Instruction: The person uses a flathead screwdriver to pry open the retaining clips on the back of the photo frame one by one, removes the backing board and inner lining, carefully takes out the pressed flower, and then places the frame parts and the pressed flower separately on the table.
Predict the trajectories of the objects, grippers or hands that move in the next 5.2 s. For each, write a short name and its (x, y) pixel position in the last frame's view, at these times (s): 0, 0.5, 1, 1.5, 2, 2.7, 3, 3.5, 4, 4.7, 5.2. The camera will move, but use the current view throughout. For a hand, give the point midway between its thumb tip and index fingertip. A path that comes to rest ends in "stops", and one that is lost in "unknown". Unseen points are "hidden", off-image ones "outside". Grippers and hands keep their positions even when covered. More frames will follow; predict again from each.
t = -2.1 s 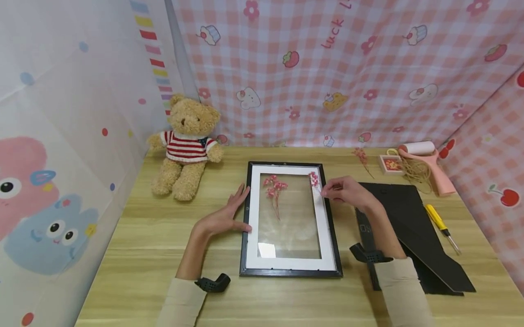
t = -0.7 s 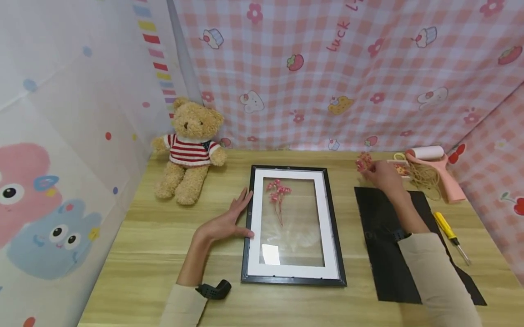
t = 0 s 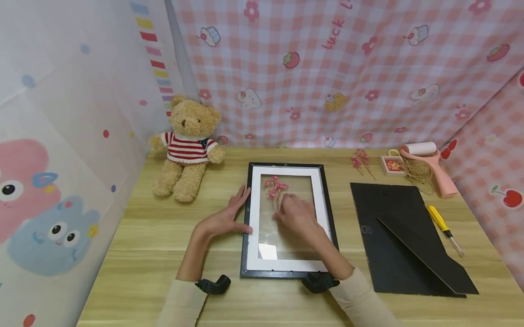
large pink pressed flower sprig: (276, 190) (271, 189) (273, 184) (318, 160) (339, 157) stops
right hand: (278, 213) (276, 214) (282, 208) (319, 184) (345, 175) (340, 169) (323, 179) (314, 185) (317, 191) (313, 201) (319, 199)

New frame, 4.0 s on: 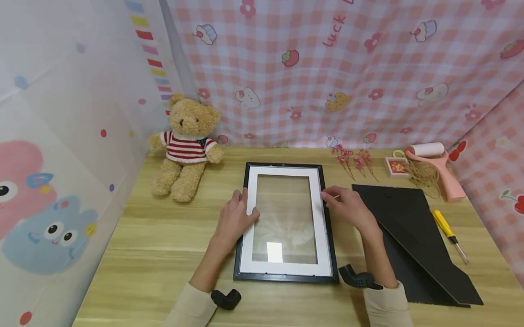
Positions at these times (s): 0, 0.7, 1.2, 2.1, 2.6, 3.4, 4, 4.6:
white picture mat: (285, 219) (285, 218) (285, 218) (285, 218) (284, 218) (285, 217) (281, 214) (297, 208)
right hand: (317, 193) (313, 204) (319, 201) (323, 203) (326, 204) (316, 213) (310, 206) (329, 204)

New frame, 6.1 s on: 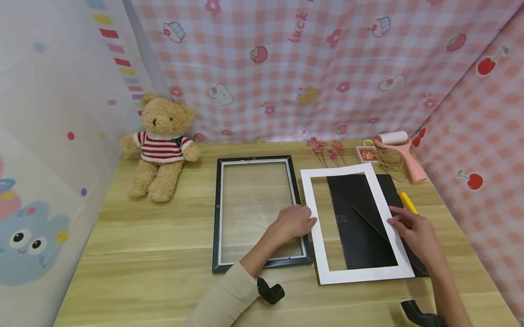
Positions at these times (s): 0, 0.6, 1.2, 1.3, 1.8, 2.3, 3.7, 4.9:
left hand: (307, 219) (311, 217) (310, 219) (309, 217) (238, 182) (221, 189) (222, 186) (222, 192)
right hand: (381, 214) (379, 214) (378, 218) (377, 218) (336, 201) (294, 195) stops

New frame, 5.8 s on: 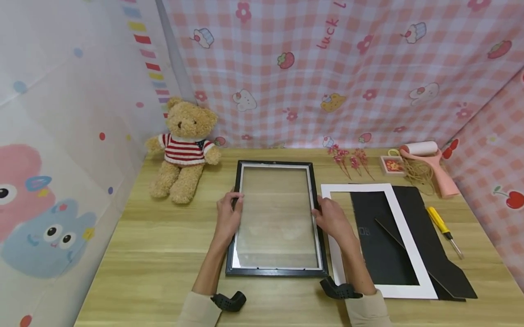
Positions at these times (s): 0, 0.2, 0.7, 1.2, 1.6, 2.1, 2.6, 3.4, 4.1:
clear plastic pane: (276, 215) (276, 215) (276, 213) (275, 209) (272, 209) (257, 216) (202, 238) (160, 262) (160, 258)
left hand: (242, 197) (242, 197) (242, 197) (239, 194) (234, 187) (220, 188) (165, 214) (127, 244) (131, 240)
right hand: (312, 203) (312, 202) (311, 202) (308, 198) (307, 196) (295, 206) (243, 232) (199, 263) (200, 248)

